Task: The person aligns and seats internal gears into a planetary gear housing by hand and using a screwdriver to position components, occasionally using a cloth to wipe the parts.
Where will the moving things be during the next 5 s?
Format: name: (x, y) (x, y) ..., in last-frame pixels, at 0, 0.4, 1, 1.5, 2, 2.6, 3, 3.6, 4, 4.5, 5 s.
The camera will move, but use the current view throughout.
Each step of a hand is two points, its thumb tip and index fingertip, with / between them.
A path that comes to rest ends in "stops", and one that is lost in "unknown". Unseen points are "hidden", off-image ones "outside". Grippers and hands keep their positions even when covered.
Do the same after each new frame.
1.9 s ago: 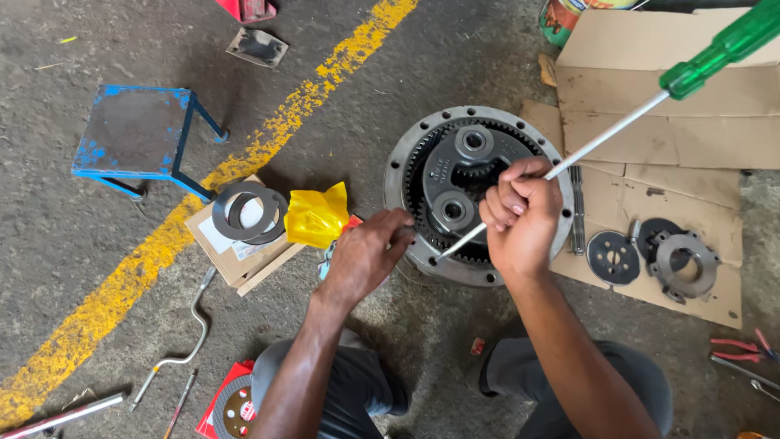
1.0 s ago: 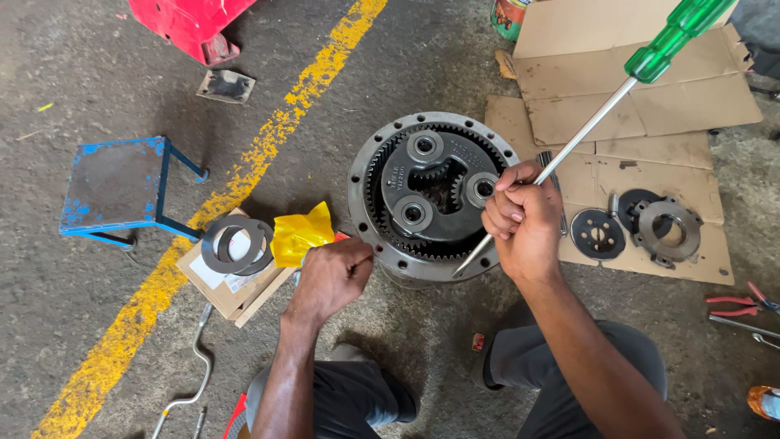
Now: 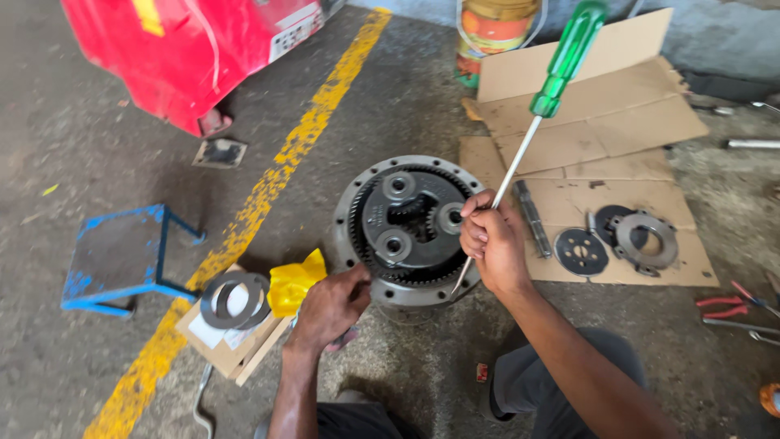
long green-handled screwdriver: (524, 145) (566, 179) (615, 179) (613, 188) (656, 181) (631, 185) (613, 185) (605, 187) (604, 188) (598, 188) (584, 197)
patterned grey, teal and pink cloth: (340, 339) (366, 318) (326, 285) (338, 278) (369, 312) (355, 275) (366, 269) (367, 269) (367, 267) (337, 297) (403, 361)
left hand: (366, 293)/(364, 282) (360, 277)/(362, 274) (388, 225)/(386, 221) (413, 243)/(416, 236) (436, 228)/(437, 219) (369, 182)/(376, 176) (377, 184)/(384, 178) (381, 182)/(384, 177) (379, 183)/(384, 176) (343, 237)/(336, 235) (389, 288)/(375, 263)
right hand: (478, 215)/(471, 214) (537, 184)/(532, 181) (540, 187)/(534, 182) (537, 183)/(533, 177) (572, 189)/(566, 183) (560, 195)/(553, 190) (538, 196)/(532, 191) (532, 198)/(525, 194) (531, 199)/(524, 194) (527, 199)/(523, 194) (516, 204)/(512, 198)

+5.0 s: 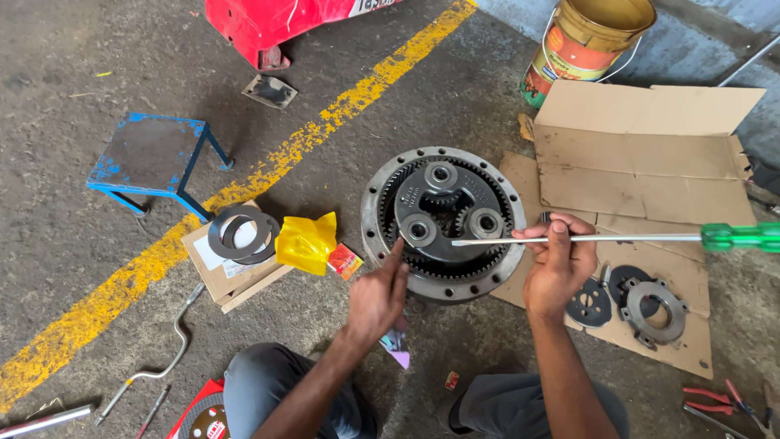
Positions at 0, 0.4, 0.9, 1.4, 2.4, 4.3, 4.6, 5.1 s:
long green-handled screwdriver: (634, 238) (619, 239) (589, 229) (558, 162) (516, 143) hidden (526, 153) (549, 185)
patterned grey, teal and pink cloth: (395, 341) (343, 301) (349, 312) (350, 310) hidden (360, 268) (362, 275) (368, 256)
left hand: (403, 268)/(397, 241) (414, 275)/(409, 245) (417, 280)/(419, 252) (413, 278)/(415, 250) (409, 271)/(415, 255) (421, 221)/(422, 202) (399, 214)/(401, 197) (337, 182)/(348, 175)
right hand: (559, 224)/(557, 218) (548, 227)/(545, 221) (511, 214)/(509, 205) (501, 171)/(495, 173) (484, 161)/(476, 166) unknown

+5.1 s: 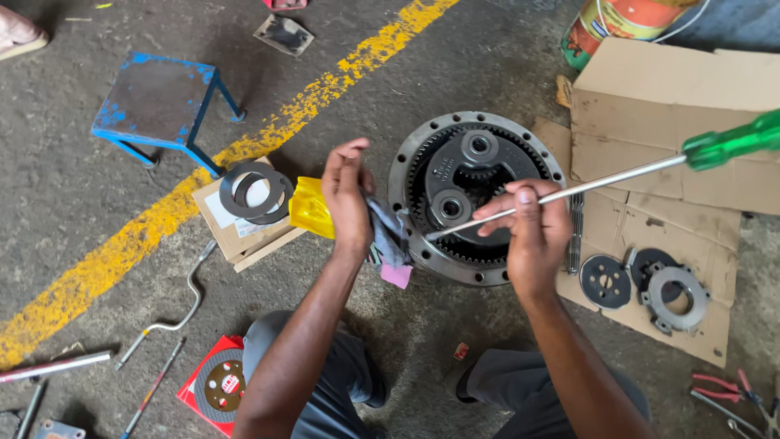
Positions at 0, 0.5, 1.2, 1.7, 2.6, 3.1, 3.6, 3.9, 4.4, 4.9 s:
long green-handled screwdriver: (615, 178) (607, 199) (681, 200) (714, 200) (713, 198) (716, 208) (690, 208) (625, 222) (572, 243) (501, 325)
patterned grey, teal and pink cloth: (388, 241) (390, 243) (377, 240) (417, 261) (412, 260) (403, 269) (418, 275) (383, 281) (382, 265) (375, 273)
left hand: (356, 156)/(368, 148) (368, 157)/(380, 151) (421, 212)/(444, 175) (429, 215)/(421, 206) (420, 210)/(418, 205) (406, 217)/(410, 213) (418, 258)/(428, 253) (381, 231)/(384, 230) (391, 219)/(391, 221) (393, 219)/(392, 221)
right hand: (531, 192)/(517, 187) (519, 203)/(507, 196) (580, 190)/(564, 182) (607, 185)/(592, 178) (610, 185)/(594, 176) (608, 191)/(592, 183) (587, 197)/(570, 188) (534, 215)/(518, 208) (491, 237)/(479, 227) (446, 273)/(439, 267)

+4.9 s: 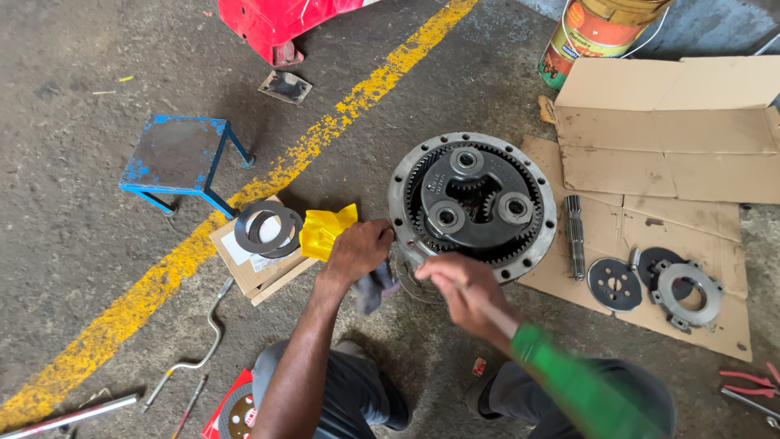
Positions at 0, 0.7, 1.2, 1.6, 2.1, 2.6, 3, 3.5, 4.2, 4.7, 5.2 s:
long green-handled screwdriver: (494, 316) (478, 347) (470, 382) (492, 377) (505, 366) (479, 382) (431, 387) (494, 385) (519, 357) (543, 333) (564, 276)
right hand: (437, 272)/(431, 267) (420, 277)/(409, 272) (420, 297)/(408, 294) (450, 301)/(432, 293) (453, 286)/(436, 284) (427, 299)/(416, 289) (400, 315)/(391, 308) (444, 302)/(432, 292) (450, 291)/(443, 266) (457, 278)/(444, 263) (477, 241)/(458, 250)

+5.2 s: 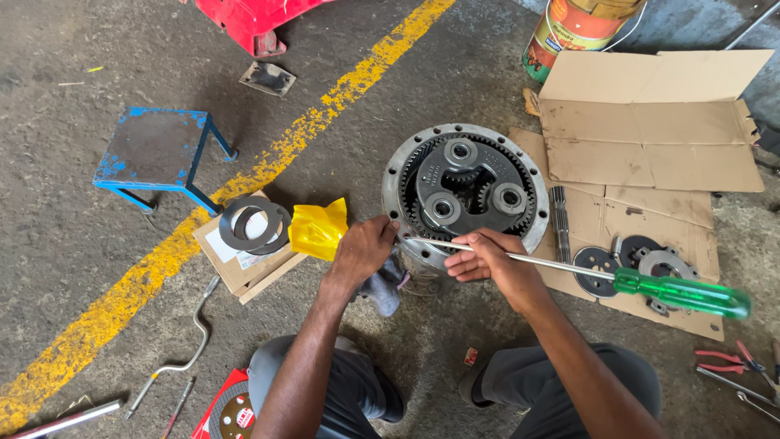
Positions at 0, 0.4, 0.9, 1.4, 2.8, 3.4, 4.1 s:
long green-handled screwdriver: (563, 266) (527, 342) (482, 372) (559, 275) (529, 355) (567, 229) (573, 255)
right hand: (477, 234)/(457, 243) (463, 271)/(441, 268) (441, 288)/(430, 274) (471, 239)/(448, 245) (458, 277)/(441, 265) (474, 223)/(454, 232) (476, 232)/(453, 242)

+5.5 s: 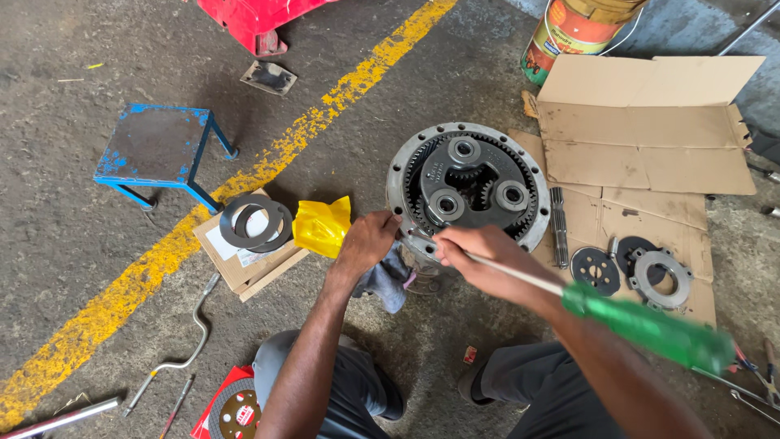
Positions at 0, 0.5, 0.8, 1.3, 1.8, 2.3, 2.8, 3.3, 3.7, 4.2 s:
long green-handled screwdriver: (533, 279) (470, 194) (440, 152) (556, 157) (578, 202) (597, 207) (588, 209) stops
left hand: (397, 216)/(393, 229) (398, 218)/(394, 233) (397, 218)/(395, 232) (402, 217)/(394, 213) (402, 220)/(395, 210) (389, 240)/(410, 221) (401, 235)/(412, 223) (391, 234)/(391, 226) (407, 235)/(409, 225) (393, 242)/(391, 238)
right hand: (442, 248)/(435, 249) (417, 214)/(426, 232) (405, 198)/(416, 216) (465, 202)/(458, 216) (486, 215)/(474, 225) (504, 210)/(492, 218) (498, 212)/(486, 222) stops

